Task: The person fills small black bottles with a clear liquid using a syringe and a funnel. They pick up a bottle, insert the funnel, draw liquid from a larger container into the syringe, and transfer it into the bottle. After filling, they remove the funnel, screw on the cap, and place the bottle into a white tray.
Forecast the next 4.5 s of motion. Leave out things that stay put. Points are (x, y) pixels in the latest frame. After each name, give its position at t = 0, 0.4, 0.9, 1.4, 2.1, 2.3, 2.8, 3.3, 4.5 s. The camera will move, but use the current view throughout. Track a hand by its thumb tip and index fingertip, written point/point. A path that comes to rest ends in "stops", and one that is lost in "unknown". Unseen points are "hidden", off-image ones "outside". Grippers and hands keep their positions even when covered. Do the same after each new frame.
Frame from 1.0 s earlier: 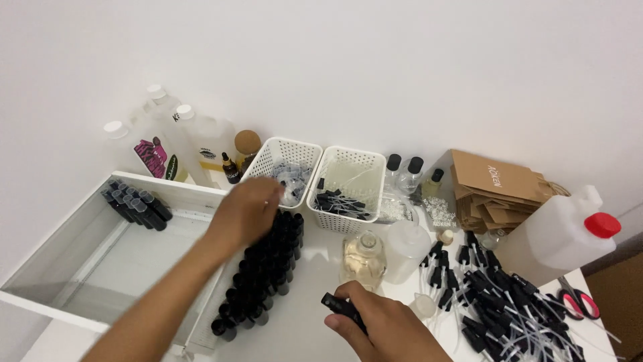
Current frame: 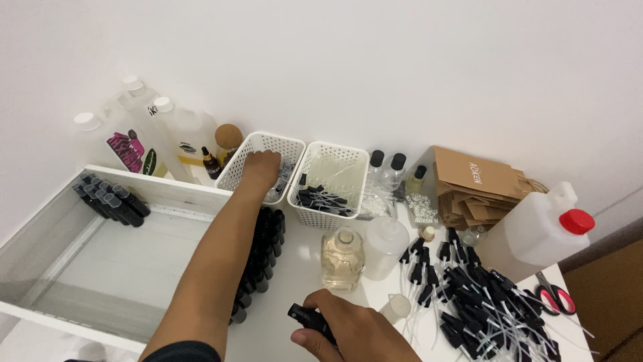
small black spray bottle: (314, 322) (307, 325) (290, 317) (276, 351) outside (123, 288) (135, 208) (144, 207) hidden
small clear plastic cap: hidden (252, 165) (254, 276) (235, 299) (194, 347) (97, 265) hidden hidden hidden
left hand: (268, 171)/(274, 165) (254, 173)/(260, 165) (242, 275)/(249, 266) (264, 349)/(259, 320) (195, 359)/(201, 330) (102, 270)/(117, 251) (116, 198)/(136, 193) (129, 194)/(142, 188) (200, 217)/(206, 208)
right hand: (294, 330)/(309, 313) (289, 331)/(300, 310) (275, 320)/(284, 307) (284, 318)/(288, 352) (274, 354)/(248, 322) (281, 321)/(252, 319) (257, 334)/(248, 336) (252, 336)/(247, 336) (243, 361)/(246, 352)

